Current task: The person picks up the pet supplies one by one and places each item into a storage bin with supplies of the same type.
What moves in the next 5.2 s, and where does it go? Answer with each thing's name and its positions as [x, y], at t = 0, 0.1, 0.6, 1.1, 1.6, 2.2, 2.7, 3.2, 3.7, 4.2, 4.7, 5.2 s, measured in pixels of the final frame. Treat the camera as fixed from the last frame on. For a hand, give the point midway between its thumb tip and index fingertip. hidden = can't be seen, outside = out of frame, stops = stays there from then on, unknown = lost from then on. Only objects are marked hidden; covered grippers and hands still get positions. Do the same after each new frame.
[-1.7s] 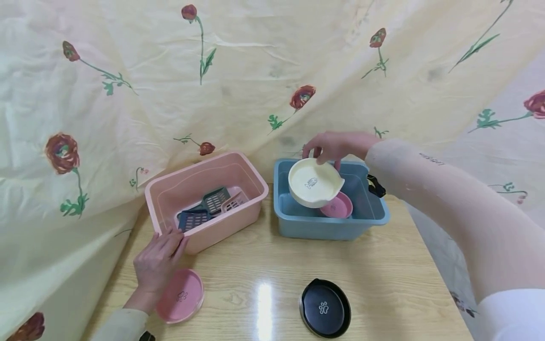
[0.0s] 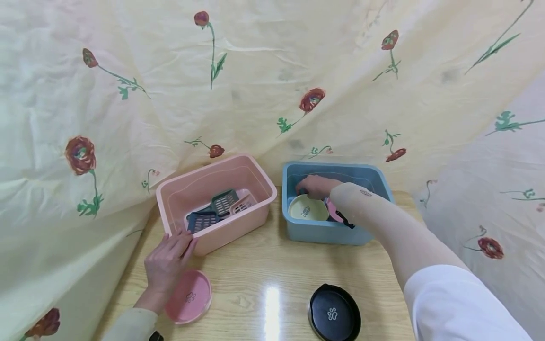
black cat-ear pet bowl: [335, 314] [335, 314] [335, 314] [335, 314] [335, 314] [335, 314] [335, 314] [336, 313] [337, 310] [332, 308] [336, 264] [332, 212]
right hand: [311, 196] [311, 196] [316, 191] [323, 187] [342, 219] [348, 271] [343, 285] [343, 289] [342, 287] [338, 283] [343, 239] [340, 188]

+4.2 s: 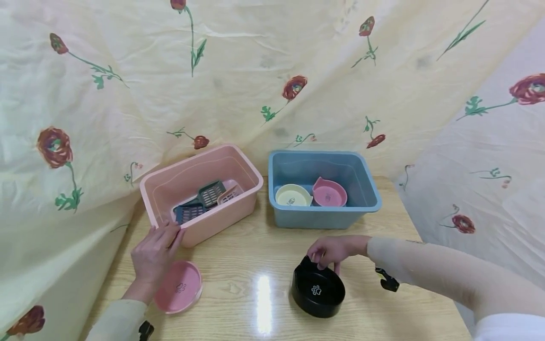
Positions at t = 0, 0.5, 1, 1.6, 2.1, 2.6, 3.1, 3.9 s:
black cat-ear pet bowl: [318, 288] [320, 247] [316, 198] [309, 183] [301, 191] [297, 194] stops
right hand: [323, 266] [327, 223] [323, 175] [315, 163] [305, 174] [301, 178] [303, 178] [335, 177]

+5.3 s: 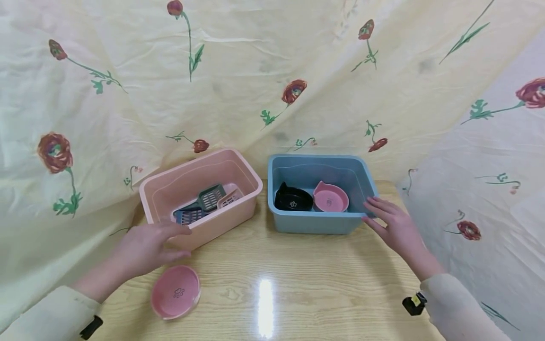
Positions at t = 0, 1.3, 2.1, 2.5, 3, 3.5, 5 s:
pink cat-ear pet bowl: [176, 292] [176, 292] [176, 291] [176, 292] [178, 292] [180, 293] [196, 301]
left hand: [199, 245] [192, 282] [175, 268] [177, 274] [177, 277] [175, 278] [197, 280]

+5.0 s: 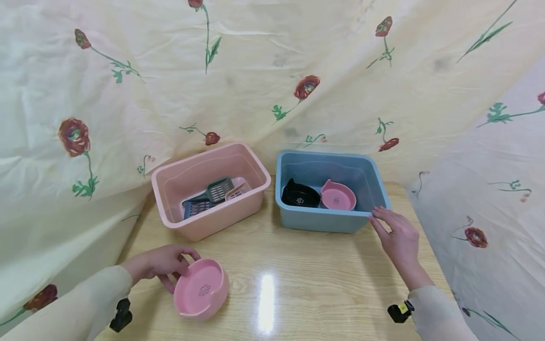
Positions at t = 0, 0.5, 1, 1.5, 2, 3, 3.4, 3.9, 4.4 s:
pink cat-ear pet bowl: [202, 289] [221, 268] [244, 230] [270, 185] [299, 172] [304, 187] [304, 189] [309, 192] [309, 194]
left hand: [203, 269] [226, 243] [249, 205] [278, 165] [309, 152] [316, 169] [313, 173] [316, 177] [313, 180]

